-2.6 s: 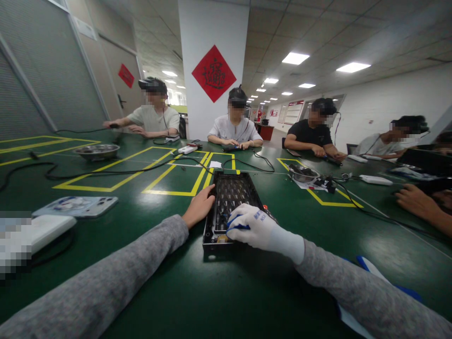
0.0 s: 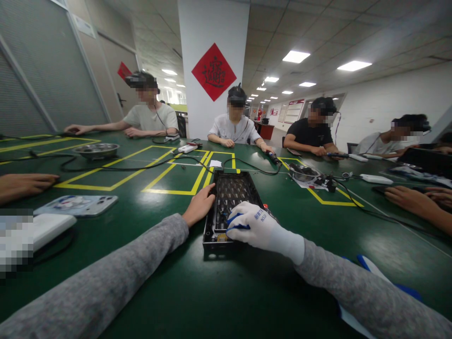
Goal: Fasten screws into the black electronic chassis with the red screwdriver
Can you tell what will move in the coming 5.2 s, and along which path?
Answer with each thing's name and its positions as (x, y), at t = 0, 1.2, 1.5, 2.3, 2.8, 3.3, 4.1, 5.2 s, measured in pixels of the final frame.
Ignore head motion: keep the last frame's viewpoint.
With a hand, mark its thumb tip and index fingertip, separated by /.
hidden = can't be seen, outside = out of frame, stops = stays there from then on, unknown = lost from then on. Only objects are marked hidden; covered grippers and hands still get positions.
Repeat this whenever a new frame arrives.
right hand: (230, 236)/(230, 234) (231, 236)/(230, 234) (231, 235)/(229, 234) (231, 236)/(230, 235) (231, 237)/(230, 235) (231, 235)/(230, 233) (230, 236)/(230, 234) (244, 200)/(230, 203)

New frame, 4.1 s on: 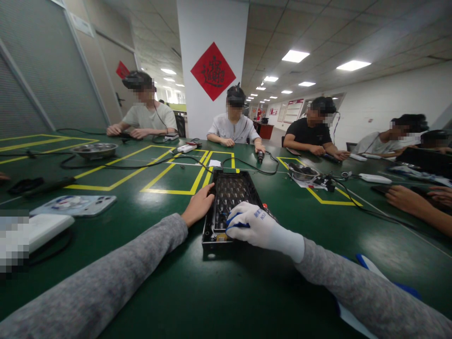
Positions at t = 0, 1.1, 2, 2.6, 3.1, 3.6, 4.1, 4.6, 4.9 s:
red-handled screwdriver: (266, 206) hidden (272, 223) (257, 170) (251, 176) (262, 176) (262, 178) (261, 179) (256, 175)
left hand: (211, 196)/(214, 183) (210, 195)/(213, 183) (209, 195)/(213, 183) (212, 193)/(215, 181) (214, 202)/(221, 191) (223, 211)/(224, 205) stops
right hand: (229, 235)/(229, 234) (243, 199)/(229, 202) (277, 221)/(264, 210) (260, 166)/(256, 166) (247, 181)/(244, 177) (265, 173)/(259, 174) (264, 177)/(258, 175) (260, 180)/(256, 174) (245, 184)/(244, 173)

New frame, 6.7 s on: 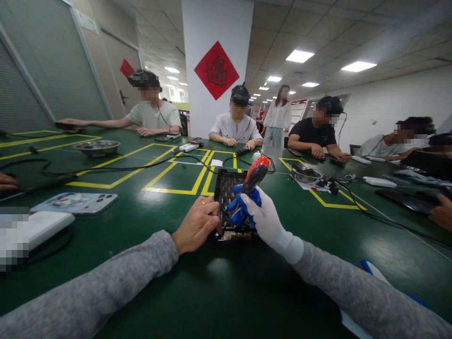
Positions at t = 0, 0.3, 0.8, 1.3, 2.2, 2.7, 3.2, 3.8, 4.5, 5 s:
left hand: (218, 219)/(221, 234) (218, 216)/(221, 232) (231, 219)/(227, 224) (231, 221)/(233, 226) (230, 219)/(231, 227) (230, 219)/(234, 220) (230, 218)/(233, 222) (233, 223)/(231, 220) (230, 220)/(234, 220) (230, 219)/(233, 224)
right hand: (242, 194)/(238, 191) (247, 191)/(241, 187) (250, 187)/(246, 184) (249, 187)/(241, 184) (249, 186)/(237, 186) stops

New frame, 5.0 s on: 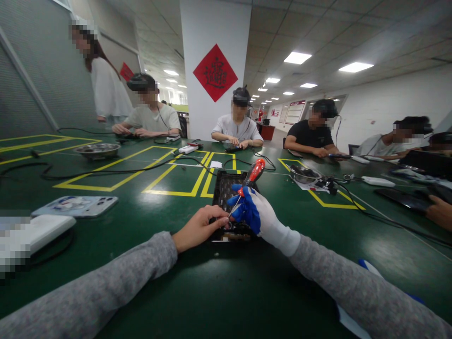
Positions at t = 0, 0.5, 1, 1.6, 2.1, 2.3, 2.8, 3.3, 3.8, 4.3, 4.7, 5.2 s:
red-handled screwdriver: (250, 181) (249, 180) (250, 180) (250, 180) (248, 181) (249, 182) (249, 181) (251, 181) (265, 169) (260, 177) (265, 176) (267, 178)
left hand: (229, 220)/(231, 224) (229, 220)/(233, 221) (229, 219)/(232, 220) (232, 222)/(229, 221) (231, 222)/(229, 222) (229, 220)/(232, 222) (229, 221)/(231, 222) (229, 219)/(231, 220) (218, 207)/(216, 206) (217, 210)/(217, 209) (225, 212)/(223, 205) (227, 213)/(224, 212)
right hand: (247, 188)/(237, 188) (246, 188)/(237, 188) (247, 189)/(238, 187) (246, 188)/(238, 187) (246, 188)/(237, 188) (247, 188)/(237, 188) (247, 188)/(237, 188) (246, 188)/(239, 187) (257, 178)/(254, 175) (251, 188)/(250, 183) (260, 180)/(254, 179) (260, 182)/(254, 179)

